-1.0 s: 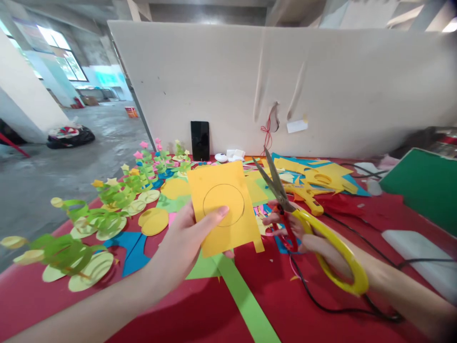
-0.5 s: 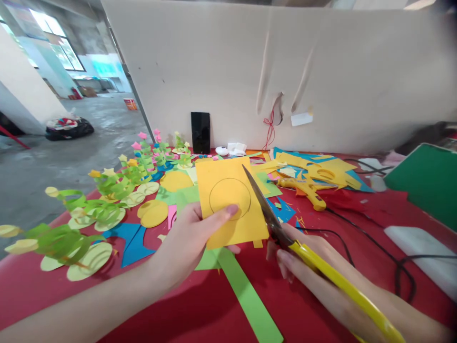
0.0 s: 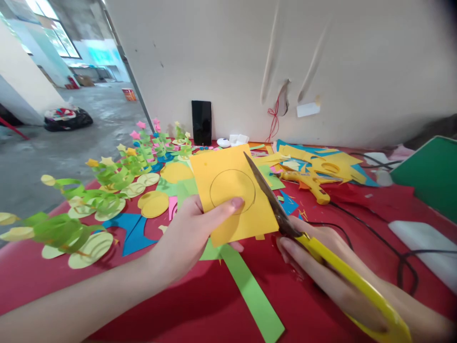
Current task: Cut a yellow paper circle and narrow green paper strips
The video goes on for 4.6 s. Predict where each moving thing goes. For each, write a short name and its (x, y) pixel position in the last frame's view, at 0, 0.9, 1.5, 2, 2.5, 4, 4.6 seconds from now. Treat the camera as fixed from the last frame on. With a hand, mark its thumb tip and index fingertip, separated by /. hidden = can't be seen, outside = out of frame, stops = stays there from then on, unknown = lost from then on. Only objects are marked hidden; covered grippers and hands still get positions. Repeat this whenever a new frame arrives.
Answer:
yellow paper with drawn circle: (231, 193) (211, 167) (245, 184) (255, 179) (246, 167) (217, 142) (257, 164)
scissors with yellow and red handles: (294, 236) (291, 211) (340, 166) (370, 160) (394, 155) (405, 143) (331, 185)
left hand: (244, 200)/(252, 196) (221, 173)/(224, 167) (249, 186)/(263, 191) (258, 180)/(280, 209) (249, 167)/(266, 166) (224, 155)/(224, 159) (254, 160)/(284, 168)
right hand: (281, 236)/(280, 243) (287, 223)/(269, 218) (332, 179)/(312, 163) (352, 169)/(337, 164) (385, 152)/(383, 155) (408, 137)/(383, 159) (338, 188)/(337, 227)

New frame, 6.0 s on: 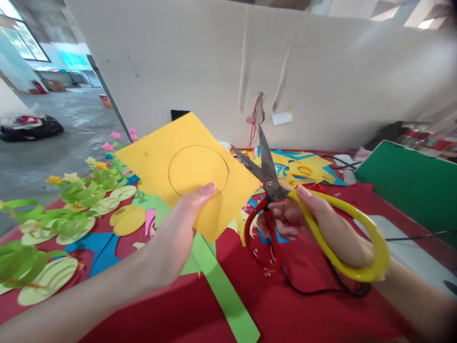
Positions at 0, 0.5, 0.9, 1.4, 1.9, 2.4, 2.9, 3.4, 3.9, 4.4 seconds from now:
yellow paper with drawn circle: hidden (217, 189) (220, 189) (189, 167) (168, 152) (198, 163) (200, 167) (213, 182) (213, 192) (211, 188)
scissors with yellow and red handles: (278, 194) (280, 200) (278, 200) (273, 212) (294, 191) (319, 168) (298, 187) (285, 218) (283, 226) (283, 225)
right hand: (290, 184)/(290, 217) (282, 191)/(278, 214) (275, 195)/(265, 207) (276, 192)/(289, 251) unknown

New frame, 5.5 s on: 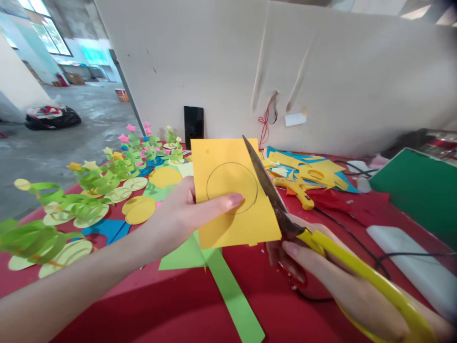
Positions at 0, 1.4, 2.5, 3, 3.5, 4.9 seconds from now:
yellow paper with drawn circle: (232, 190) (240, 190) (240, 191) (236, 188) (236, 189) (241, 180)
scissors with yellow and red handles: (296, 233) (294, 230) (297, 232) (292, 231) (291, 231) (291, 224)
left hand: (243, 198)/(251, 188) (246, 195)/(248, 203) (248, 198)/(252, 212) (244, 194)/(247, 208) (242, 197)/(247, 211) (238, 181)/(246, 188)
right hand: (281, 237)/(279, 258) (280, 232)/(277, 251) (278, 229)/(271, 246) (275, 234)/(268, 245) (275, 235)/(285, 266) (275, 222)/(272, 245)

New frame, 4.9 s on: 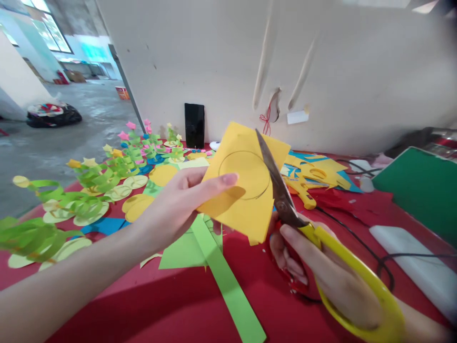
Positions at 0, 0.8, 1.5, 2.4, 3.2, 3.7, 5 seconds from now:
yellow paper with drawn circle: (243, 178) (245, 184) (245, 184) (246, 185) (229, 163) (248, 188) (250, 190)
scissors with yellow and red handles: (294, 224) (288, 232) (288, 229) (292, 230) (288, 235) (290, 228) (293, 231)
left hand: (240, 180)/(248, 187) (240, 195)/(243, 195) (240, 198)/(241, 198) (242, 198)/(245, 196) (220, 170)/(229, 174) (235, 194)/(241, 198) (240, 195)/(249, 195)
right hand: (278, 222)/(274, 245) (272, 236)/(263, 252) (272, 235)/(263, 256) (276, 234)/(272, 260) (273, 239)/(256, 242) (275, 228)/(267, 247) (277, 236)/(271, 254)

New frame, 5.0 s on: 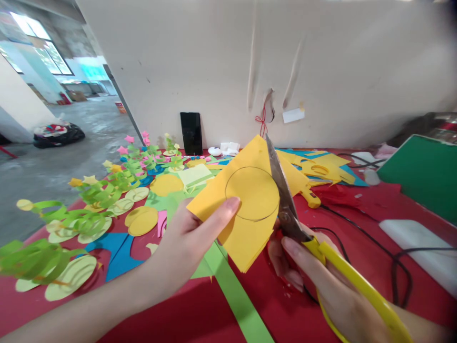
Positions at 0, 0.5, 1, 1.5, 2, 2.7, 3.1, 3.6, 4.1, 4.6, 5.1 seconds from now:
yellow paper with drawn circle: (248, 196) (244, 197) (241, 193) (243, 195) (241, 192) (244, 194) (244, 191) (244, 196) (243, 199) (239, 197) (239, 200)
left hand: (237, 203)/(247, 201) (237, 198)/(247, 184) (233, 194)/(238, 183) (236, 197)/(241, 190) (230, 196)/(235, 205) (231, 200)/(240, 207) (226, 198)/(233, 207) (233, 201)/(240, 209) (236, 201)/(244, 211) (230, 195)/(242, 192) (231, 197)/(241, 197)
right hand: (281, 241)/(276, 260) (277, 247)/(266, 248) (278, 242)/(270, 248) (279, 237)/(270, 245) (280, 250)/(268, 248) (277, 241)/(269, 248) (280, 244)/(269, 249) (278, 241)/(263, 241) (277, 241)/(266, 246) (276, 249)/(263, 239) (277, 243)/(267, 251)

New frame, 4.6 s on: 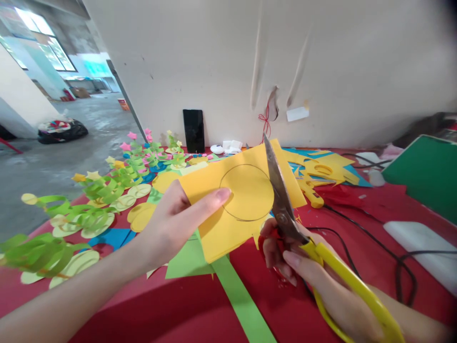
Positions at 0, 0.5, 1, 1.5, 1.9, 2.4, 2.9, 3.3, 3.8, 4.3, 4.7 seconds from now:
yellow paper with drawn circle: (242, 195) (243, 198) (239, 197) (247, 182) (241, 195) (242, 194) (242, 196) (242, 195) (241, 193) (243, 197) (242, 197)
scissors with yellow and red handles: (296, 236) (297, 238) (297, 239) (299, 226) (291, 247) (293, 251) (292, 247) stops
left hand: (233, 193)/(246, 190) (235, 195)/(244, 195) (227, 192)/(238, 178) (214, 177)/(247, 176) (249, 214)/(253, 214) (245, 207)/(236, 226) (248, 208)/(231, 240) (244, 208)/(230, 243) (245, 207)/(231, 239) (243, 212)/(242, 243) (246, 208)/(233, 242)
right hand: (278, 249)/(265, 238) (279, 243)/(268, 250) (279, 240)/(265, 242) (280, 228)/(269, 242) (273, 244)/(268, 276) (276, 258)/(259, 255) (275, 251)/(263, 256) (274, 250)/(262, 251) (272, 249)/(261, 253) (273, 246)/(260, 250) (273, 249)/(269, 270)

